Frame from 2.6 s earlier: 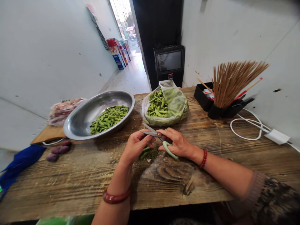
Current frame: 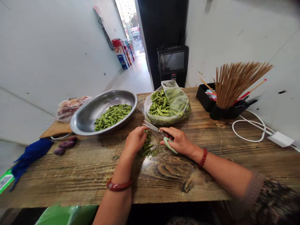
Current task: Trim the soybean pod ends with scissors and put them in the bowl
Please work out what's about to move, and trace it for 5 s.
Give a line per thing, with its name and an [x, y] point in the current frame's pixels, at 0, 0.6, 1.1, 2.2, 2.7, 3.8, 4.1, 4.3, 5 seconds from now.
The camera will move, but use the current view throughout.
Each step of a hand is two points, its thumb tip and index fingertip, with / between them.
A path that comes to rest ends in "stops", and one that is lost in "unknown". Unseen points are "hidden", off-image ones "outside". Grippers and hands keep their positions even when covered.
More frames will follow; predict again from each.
green soybean pod: [147, 132] [141, 132] [145, 133] [144, 135] [143, 133] [139, 129] [144, 130] [145, 132] [142, 134]
left hand: [145, 133]/[149, 129] [148, 133]/[146, 133] [152, 133]/[154, 132] [153, 136]/[154, 137] [151, 134]/[152, 134] [145, 128]/[142, 128] [149, 131]/[147, 127] [152, 132]/[152, 130] [151, 133]/[150, 133]
right hand: [161, 143]/[160, 129] [161, 143]/[160, 129] [161, 146]/[159, 128] [161, 149]/[158, 132] [161, 149]/[158, 132] [160, 147]/[159, 126] [160, 149]/[158, 128] [159, 149]/[158, 128] [160, 146]/[157, 129]

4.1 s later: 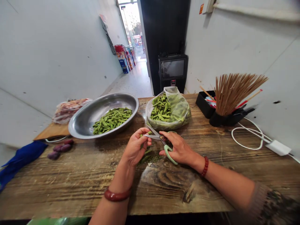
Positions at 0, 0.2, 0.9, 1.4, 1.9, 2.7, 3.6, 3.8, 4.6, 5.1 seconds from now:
green soybean pod: hidden hidden hidden hidden hidden [143, 138] [150, 134] [148, 134] [148, 138] [144, 137]
left hand: [151, 136]/[149, 132] [154, 137]/[153, 135] [153, 139]/[152, 138] [145, 133]/[144, 138] [147, 146]/[149, 146] [148, 137]/[149, 138] [153, 138]/[151, 135] [153, 135]/[154, 132] [156, 138]/[157, 137] [153, 137]/[153, 136]
right hand: [160, 155]/[160, 133] [160, 155]/[159, 133] [161, 152]/[159, 134] [163, 148]/[162, 133] [163, 148]/[162, 133] [164, 146]/[164, 131] [164, 145]/[164, 130] [162, 149]/[162, 132] [161, 154]/[160, 135] [161, 151]/[160, 135]

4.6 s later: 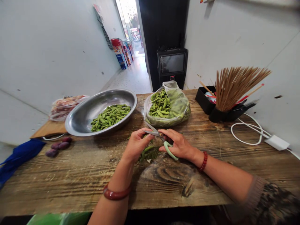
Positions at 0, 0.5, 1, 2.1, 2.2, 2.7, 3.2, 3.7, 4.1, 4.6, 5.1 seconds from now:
green soybean pod: [147, 134] [142, 134] [145, 129] [135, 132] hidden hidden hidden hidden hidden hidden hidden
left hand: [155, 135]/[155, 134] [151, 134]/[152, 133] [146, 129]/[143, 130] [136, 125]/[134, 130] [132, 125]/[129, 130] [139, 135]/[136, 138] [140, 140]/[140, 139] [143, 135]/[145, 134] [149, 138]/[149, 137] [150, 140]/[152, 139] [151, 141]/[154, 140]

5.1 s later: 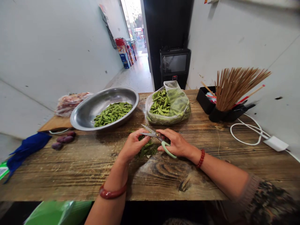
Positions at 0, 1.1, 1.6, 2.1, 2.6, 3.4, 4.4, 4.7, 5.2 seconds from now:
green soybean pod: [142, 137] [139, 133] [140, 134] [138, 134] [140, 135] [136, 129] hidden hidden hidden
handful of green soybean pods: hidden hidden hidden hidden hidden [130, 140] [131, 135] [132, 133] hidden
left hand: [151, 137]/[154, 137] [144, 132]/[145, 130] [147, 134]/[148, 132] [147, 134]/[147, 132] [147, 135]/[147, 132] [135, 129]/[135, 130] [133, 135]/[135, 134] [141, 133]/[140, 130] [149, 134]/[150, 133]
right hand: [159, 150]/[157, 131] [159, 148]/[158, 129] [159, 150]/[157, 130] [159, 149]/[156, 131] [159, 150]/[156, 131] [160, 144]/[159, 130] [160, 146]/[158, 132] [160, 144]/[159, 130] [159, 148]/[157, 130]

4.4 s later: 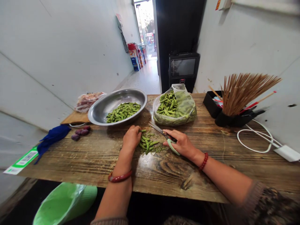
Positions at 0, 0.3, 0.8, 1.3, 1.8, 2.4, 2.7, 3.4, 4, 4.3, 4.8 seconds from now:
green soybean pod: [143, 131] [148, 128] [147, 132] [149, 133] [151, 129] [149, 133] [148, 133] [146, 129] [147, 130] [147, 130] [139, 126]
left hand: [140, 133]/[141, 132] [148, 131]/[147, 128] [155, 132]/[156, 131] [157, 133]/[157, 134] [155, 132]/[155, 132] [157, 133]/[158, 133] [156, 134]/[157, 133] [152, 129]/[150, 129] [154, 130]/[152, 131] [154, 130]/[152, 131] [144, 126]/[143, 127]

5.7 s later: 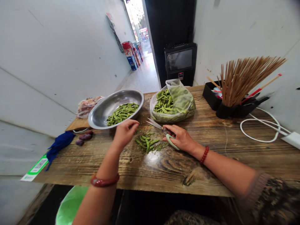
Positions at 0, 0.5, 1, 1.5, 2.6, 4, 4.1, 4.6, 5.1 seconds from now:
green soybean pod: hidden [150, 134] [146, 129] [152, 134] [149, 133] [150, 131] [150, 132] [143, 128] hidden
left hand: [137, 125]/[139, 124] [148, 140]/[149, 139] [148, 127]/[149, 132] [152, 132]/[153, 129] [155, 134]/[155, 133] [151, 132]/[150, 132] [151, 132]/[150, 131] [144, 129]/[144, 127] [158, 142]/[156, 141]

